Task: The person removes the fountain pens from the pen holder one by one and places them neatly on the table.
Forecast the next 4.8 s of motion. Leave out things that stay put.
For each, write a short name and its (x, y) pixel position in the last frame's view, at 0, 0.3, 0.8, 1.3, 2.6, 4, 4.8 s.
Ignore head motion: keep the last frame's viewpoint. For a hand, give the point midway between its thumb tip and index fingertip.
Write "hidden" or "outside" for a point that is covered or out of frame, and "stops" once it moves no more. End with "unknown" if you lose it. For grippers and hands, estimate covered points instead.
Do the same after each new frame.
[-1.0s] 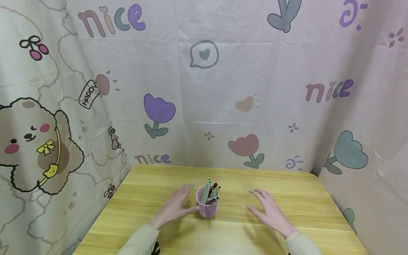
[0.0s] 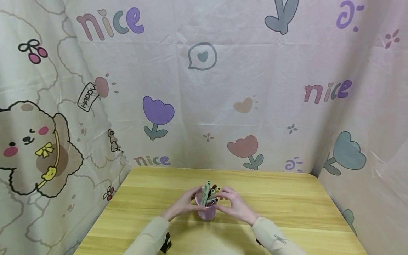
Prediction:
dark red fountain pen: (210, 203) (210, 203) (210, 203) (212, 202) (220, 195) (238, 192) (242, 206)
right hand: (211, 205) (208, 206) (207, 206) (208, 205) (223, 194) (244, 186) (238, 200)

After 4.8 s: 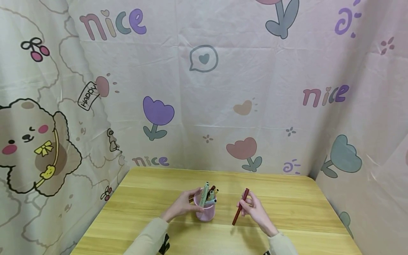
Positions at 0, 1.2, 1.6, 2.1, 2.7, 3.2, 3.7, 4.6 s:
dark red fountain pen: (240, 207) (239, 226) stops
right hand: (237, 201) (234, 220) stops

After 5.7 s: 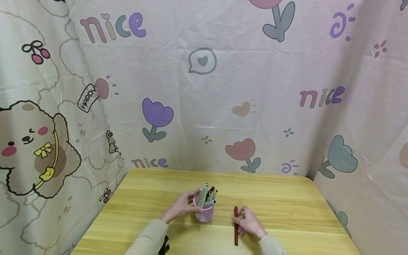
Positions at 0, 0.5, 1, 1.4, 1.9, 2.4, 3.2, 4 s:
right hand: (232, 219) (227, 213) (216, 206) (210, 205) (209, 205) (207, 206) (208, 207) (212, 204)

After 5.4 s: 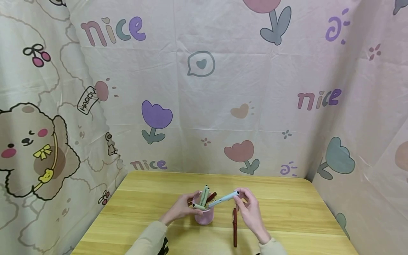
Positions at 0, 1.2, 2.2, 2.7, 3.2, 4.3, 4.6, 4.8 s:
light blue fountain pen: (223, 199) (242, 198) (248, 211) (249, 217) (249, 222) (247, 226) stops
right hand: (230, 196) (248, 188) (247, 199) (242, 207) (242, 211) (244, 215) (242, 218) (241, 219)

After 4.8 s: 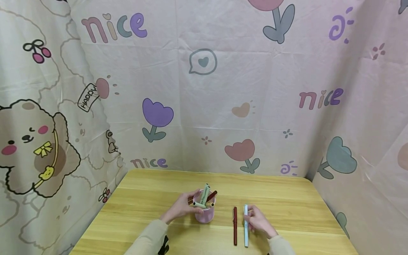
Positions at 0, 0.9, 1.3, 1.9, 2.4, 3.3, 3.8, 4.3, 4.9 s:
right hand: (241, 217) (238, 220) (238, 220) (239, 222) (238, 222) (239, 221) (240, 219) (241, 216) (235, 210)

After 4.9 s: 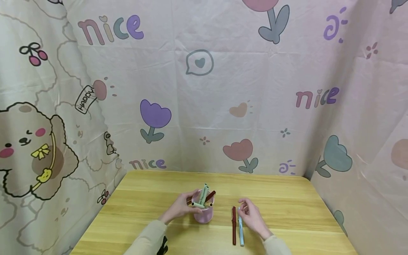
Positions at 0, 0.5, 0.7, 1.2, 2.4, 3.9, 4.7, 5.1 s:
yellow fountain pen: (207, 205) (207, 205) (207, 205) (207, 205) (208, 204) (216, 200) (228, 193) (237, 190)
right hand: (234, 210) (224, 210) (219, 210) (210, 208) (205, 207) (218, 201) (234, 192) (242, 188)

